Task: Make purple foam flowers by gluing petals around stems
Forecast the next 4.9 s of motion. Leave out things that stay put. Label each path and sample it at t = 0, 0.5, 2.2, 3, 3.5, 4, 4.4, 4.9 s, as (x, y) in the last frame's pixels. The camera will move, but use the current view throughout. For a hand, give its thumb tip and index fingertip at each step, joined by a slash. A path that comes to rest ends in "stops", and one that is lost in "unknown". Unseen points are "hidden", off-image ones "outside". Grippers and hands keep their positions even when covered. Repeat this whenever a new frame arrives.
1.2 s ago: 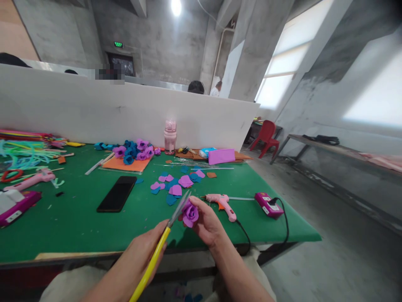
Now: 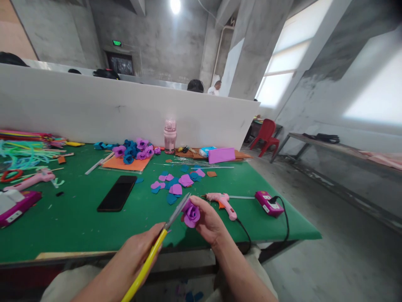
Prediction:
shears with yellow and red handles: (165, 231) (150, 226) hidden hidden hidden (62, 215) stops
purple foam flower: (191, 215) (188, 216) (186, 227) (187, 207) (187, 199) (190, 191) (190, 188) (174, 187)
left hand: (161, 249)/(170, 230) (138, 245)/(151, 220) unknown
right hand: (191, 199)/(189, 202) (188, 202)/(183, 206) (183, 216)/(179, 218) (196, 198)/(189, 198) (188, 211)/(184, 196) (190, 199)/(188, 200) (194, 193)/(191, 191) (192, 190)/(191, 193)

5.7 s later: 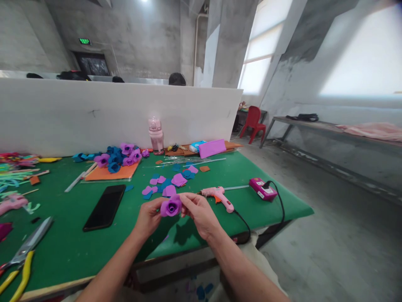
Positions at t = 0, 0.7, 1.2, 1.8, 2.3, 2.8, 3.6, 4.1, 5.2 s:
purple foam flower: (171, 206) (168, 199) (167, 197) (169, 198) (164, 199) (167, 199) (169, 190) (166, 192) (173, 190)
left hand: (170, 208)/(175, 205) (171, 205)/(174, 206) (170, 204)/(172, 206) (170, 205)/(172, 206) (168, 205)/(171, 207) (171, 205)/(174, 206) (177, 206)/(173, 198) (176, 205)/(172, 199) (180, 212)/(176, 196)
right hand: (179, 195)/(174, 203) (186, 190)/(179, 194) (173, 204)/(176, 197) (173, 204)/(178, 195) (186, 193)/(184, 195) (179, 200)/(177, 199) (172, 207)/(172, 205) (185, 193)/(186, 205) (175, 203)/(175, 204)

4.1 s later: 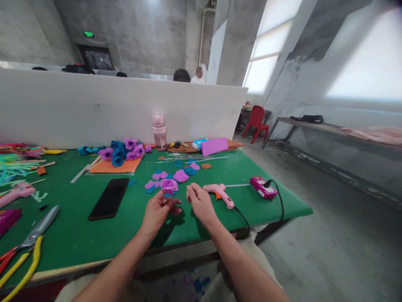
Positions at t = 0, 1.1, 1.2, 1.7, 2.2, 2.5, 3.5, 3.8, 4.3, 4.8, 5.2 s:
purple foam flower: (168, 186) (175, 184) (176, 184) (168, 186) (168, 184) (163, 182) (142, 175) (152, 176) (166, 193) (167, 193) (154, 172)
left hand: (179, 198)/(174, 193) (182, 205)/(178, 191) (179, 200)/(178, 193) (174, 196)/(173, 198) (174, 199)/(172, 201) (172, 197)/(168, 200) (155, 187)/(152, 190) (162, 190)/(159, 193) (168, 198)/(169, 198) (166, 197)/(169, 196) (156, 184)/(156, 186)
right hand: (187, 188)/(188, 199) (178, 196)/(177, 198) (177, 197)/(177, 199) (172, 205)/(172, 209) (169, 206)/(171, 209) (167, 208)/(169, 211) (149, 296)/(149, 281) (156, 245)/(152, 244) (177, 206)/(178, 210) (186, 196)/(183, 194) (184, 181)/(185, 188)

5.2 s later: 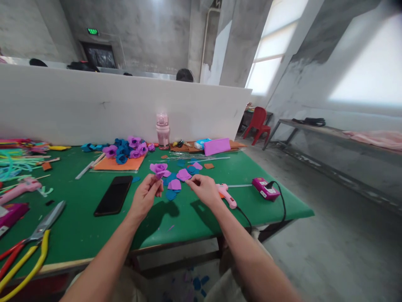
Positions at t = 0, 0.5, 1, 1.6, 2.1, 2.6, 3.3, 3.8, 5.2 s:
purple foam flower: (160, 170) (155, 167) (154, 168) (149, 166) (159, 175) (165, 179) (166, 179) (172, 184) (184, 178)
purple foam petal: (183, 174) hidden hidden (181, 175) (179, 193) (180, 193) (178, 199) (186, 200) (184, 207)
pink hot glue gun with orange trigger: (222, 191) (222, 191) (222, 191) (222, 191) (222, 191) (222, 191) (222, 191) (222, 191) (235, 181)
left hand: (161, 181)/(161, 184) (159, 177)/(158, 181) (159, 178)/(158, 181) (160, 179)/(157, 178) (175, 189)/(171, 190) (179, 192)/(174, 192) (177, 195)/(175, 194) (182, 197)/(180, 195) (183, 201)/(179, 204)
right hand: (188, 180)/(189, 187) (177, 183)/(176, 185) (176, 184)/(176, 185) (179, 174)/(178, 176) (186, 182)/(181, 189) (181, 192)/(182, 193) (223, 177)/(221, 182) (236, 187)/(236, 195) (234, 184)/(230, 189)

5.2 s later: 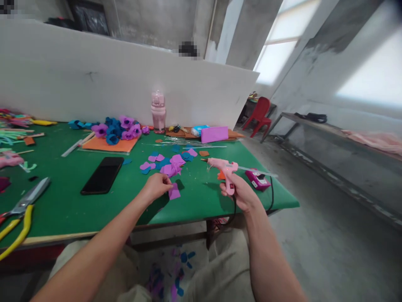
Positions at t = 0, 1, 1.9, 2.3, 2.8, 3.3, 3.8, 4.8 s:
purple foam flower: (177, 164) (176, 171) stops
pink hot glue gun with orange trigger: (227, 169) (191, 186) (190, 187) (191, 186) (194, 185) (196, 184) (189, 186) (193, 185)
right hand: (225, 172)/(221, 177) (193, 195)/(192, 201) (191, 195)/(188, 196) (193, 195)/(192, 199) (195, 193)/(196, 200) (197, 191)/(198, 197) (191, 195)/(188, 195) (195, 193)/(192, 195)

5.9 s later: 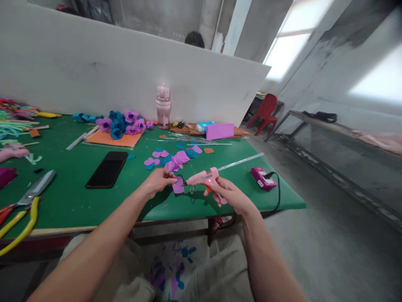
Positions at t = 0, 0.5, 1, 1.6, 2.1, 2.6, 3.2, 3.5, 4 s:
purple foam flower: (180, 159) (165, 158) (164, 158) (168, 153) (173, 159) (166, 162) (174, 164) stops
purple foam petal: (178, 185) (177, 178) (173, 181) (194, 161) (198, 157) (188, 160) stops
pink hot glue gun with orange trigger: (210, 179) (215, 170) (220, 174) stops
left hand: (180, 180)/(174, 180) (176, 175)/(170, 174) (174, 174)/(168, 175) (166, 165)/(170, 169) (170, 169)/(169, 170) (175, 171)/(174, 173) (180, 178)/(178, 179) stops
right hand: (209, 182)/(206, 187) (212, 171)/(218, 180) (174, 174)/(176, 180) (197, 162)/(198, 165) (200, 159)/(200, 163) (192, 162)/(190, 165) (188, 165)/(185, 169) stops

